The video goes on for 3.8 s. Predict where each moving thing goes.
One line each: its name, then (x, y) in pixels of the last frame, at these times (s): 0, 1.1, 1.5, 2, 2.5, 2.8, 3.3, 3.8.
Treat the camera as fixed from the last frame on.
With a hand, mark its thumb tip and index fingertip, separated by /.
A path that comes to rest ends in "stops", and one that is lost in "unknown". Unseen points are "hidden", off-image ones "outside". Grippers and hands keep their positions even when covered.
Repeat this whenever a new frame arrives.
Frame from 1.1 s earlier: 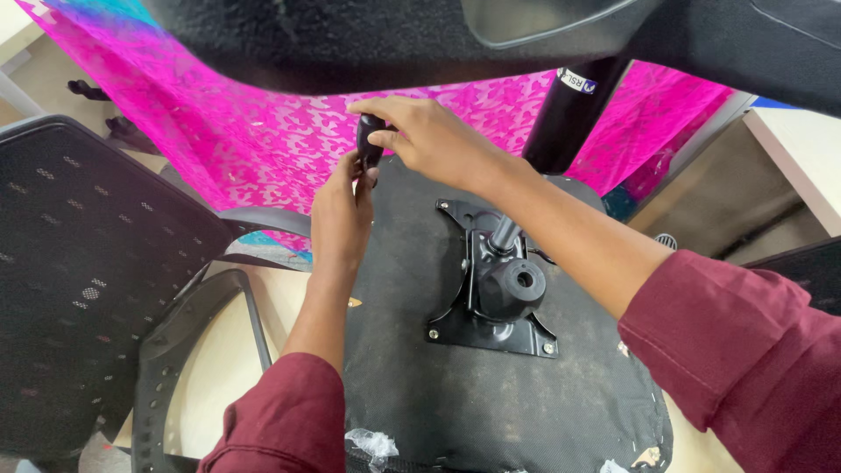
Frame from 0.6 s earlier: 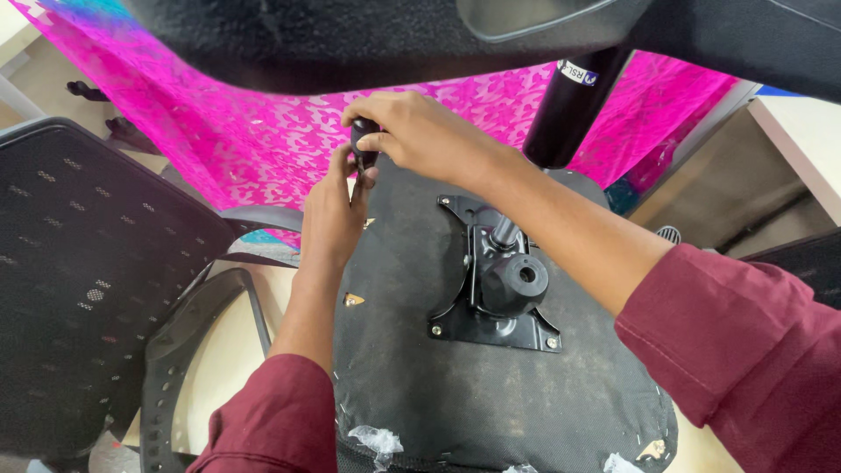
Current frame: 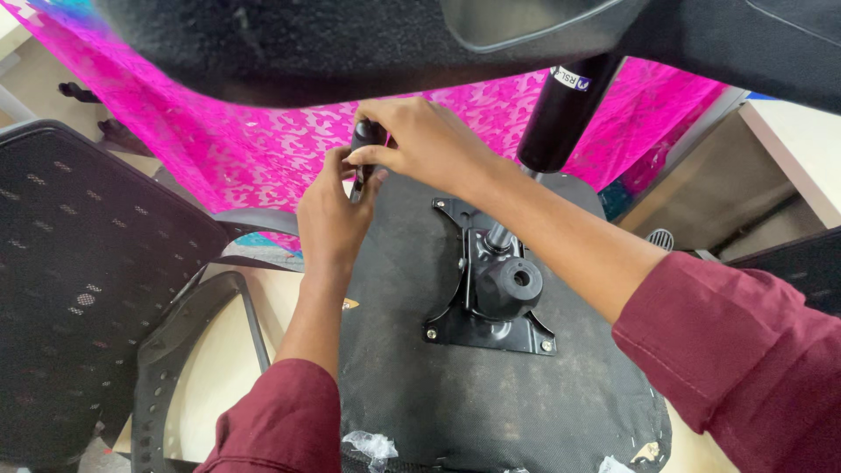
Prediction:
black-handled screwdriver: (364, 150) (379, 157) (394, 162) (471, 342) (533, 378) (537, 379) (530, 384) (530, 384)
left hand: (377, 175)/(350, 156) (387, 173)/(366, 152) (392, 186)/(381, 160) (446, 361)/(453, 326) (520, 390)/(528, 368) (526, 390)/(528, 366) (535, 358)/(501, 278) (516, 347)/(483, 266)
right hand: (354, 161)/(370, 131) (359, 150)/(390, 133) (374, 146)/(410, 137) (490, 364)/(478, 306) (539, 395)/(534, 361) (541, 385)/(543, 352) (566, 364)/(604, 278) (572, 361)/(610, 274)

